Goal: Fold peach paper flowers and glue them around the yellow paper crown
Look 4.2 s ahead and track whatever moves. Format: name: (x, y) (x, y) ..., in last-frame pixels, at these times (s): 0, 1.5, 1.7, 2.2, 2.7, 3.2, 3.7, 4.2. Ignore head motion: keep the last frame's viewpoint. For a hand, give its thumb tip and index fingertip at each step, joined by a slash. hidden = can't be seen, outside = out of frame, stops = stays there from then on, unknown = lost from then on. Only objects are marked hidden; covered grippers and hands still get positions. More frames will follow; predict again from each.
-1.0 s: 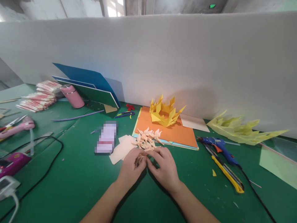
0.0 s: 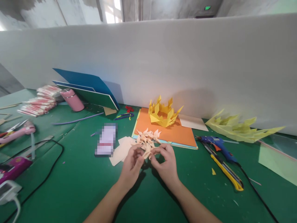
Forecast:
peach paper flower: (148, 149) (153, 154) (153, 153) (153, 153) (154, 154) (155, 154) (155, 154) (160, 156)
left hand: (142, 155)/(143, 147) (150, 154)/(148, 160) (152, 157)/(148, 158) (153, 158)/(147, 158) (152, 160)/(148, 155) (152, 161)/(148, 156) (152, 159)/(147, 155) (141, 153)/(139, 151)
right hand: (153, 154)/(152, 155) (150, 157)/(148, 156) (150, 157)/(148, 154) (150, 156)/(148, 153) (152, 160)/(148, 155) (151, 158)/(147, 155) (150, 157)/(146, 153) (161, 148)/(157, 151)

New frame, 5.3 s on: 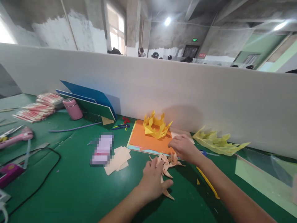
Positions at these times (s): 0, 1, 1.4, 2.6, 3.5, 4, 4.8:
yellow paper crown: (156, 127) (146, 141) (144, 143) (144, 144) stops
blue hot glue gun: (203, 153) (203, 153) (203, 153) (216, 154) (162, 174) (166, 172) (163, 175)
peach paper flower: (166, 190) (160, 193) stops
left hand: (171, 181)/(165, 162) (134, 145)/(140, 144) (140, 149)/(137, 141) (141, 151)/(141, 152) stops
right hand: (173, 145)/(168, 147) (156, 147)/(158, 129) (176, 150)/(180, 138) (209, 161)/(206, 165) (157, 182)/(157, 182) (159, 178)/(160, 181) (158, 183)/(159, 185)

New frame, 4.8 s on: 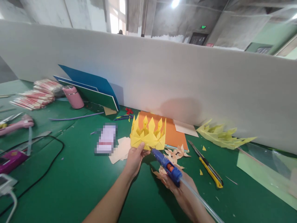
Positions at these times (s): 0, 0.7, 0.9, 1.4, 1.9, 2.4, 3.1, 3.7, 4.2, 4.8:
blue hot glue gun: (168, 166) (172, 166) (168, 163) (170, 163) (171, 167) (173, 167) (169, 168) (196, 160) (210, 155) (210, 161)
right hand: (163, 173)/(163, 174) (166, 169)/(166, 172) (163, 168)/(164, 172) (164, 169)/(165, 174) (165, 170)/(166, 173) (166, 171)/(168, 177) (164, 172)/(169, 179) unknown

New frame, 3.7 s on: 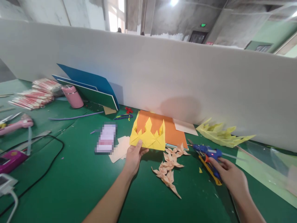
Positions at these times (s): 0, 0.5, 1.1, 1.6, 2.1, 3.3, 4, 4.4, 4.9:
blue hot glue gun: (194, 157) (207, 153) (209, 159) stops
peach paper flower: (181, 151) (181, 151) (181, 149) (179, 150) (176, 139) (149, 142) (149, 141) (148, 142) (146, 144)
left hand: (144, 140)/(143, 140) (143, 138)/(143, 138) (143, 139)/(143, 138) (145, 141)/(144, 141) (146, 142)/(146, 141) (139, 140)/(146, 142) (146, 143)/(150, 143) (148, 144)/(151, 141) (149, 144)/(147, 136)

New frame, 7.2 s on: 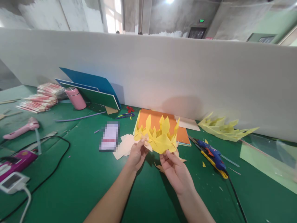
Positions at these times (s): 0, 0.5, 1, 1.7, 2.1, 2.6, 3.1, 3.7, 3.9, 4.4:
peach paper flower: (145, 142) (147, 143) (149, 143) (148, 143) (144, 146) (145, 145) (147, 144) (147, 143) (146, 140) (139, 137)
left hand: (146, 138)/(147, 137) (148, 138)/(149, 136) (150, 139)/(151, 138) (150, 139)/(149, 139) (145, 142)/(145, 139) (146, 142)/(146, 138) (149, 141)/(146, 133) (149, 139)/(147, 138) (145, 139)/(149, 135) (158, 145)/(155, 136)
right hand: (167, 150)/(172, 146) (172, 148)/(172, 144) (172, 149)/(172, 143) (175, 148)/(176, 145) (172, 149)/(174, 144) (174, 148)/(173, 144) (172, 145)/(174, 144) (172, 144)/(173, 144) (171, 142)/(172, 141) (167, 148)/(163, 148)

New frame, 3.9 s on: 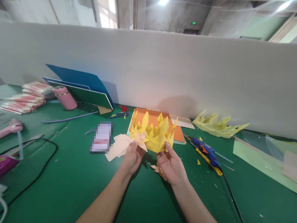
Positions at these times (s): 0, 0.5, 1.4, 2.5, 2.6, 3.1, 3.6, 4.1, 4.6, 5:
yellow paper crown: (153, 134) (149, 131) (147, 128) stops
blue hot glue gun: (207, 150) (207, 150) (206, 149) (174, 145) (174, 146) (175, 148) (172, 148) (178, 147) (175, 149) (182, 146)
peach paper flower: (139, 140) (132, 137) (132, 133) stops
left hand: (137, 139)/(142, 134) (151, 144)/(148, 136) (152, 139)/(147, 139) (149, 136)/(149, 137) (149, 136)/(150, 136) (148, 136)/(148, 138) stops
right hand: (164, 141)/(166, 140) (160, 148)/(157, 147) (204, 151)/(207, 157) (170, 150)/(173, 161) (170, 152)/(171, 162) (175, 157)/(167, 154) (172, 157)/(164, 155) (178, 158)/(169, 153) (177, 161)/(167, 157) (177, 151)/(181, 156)

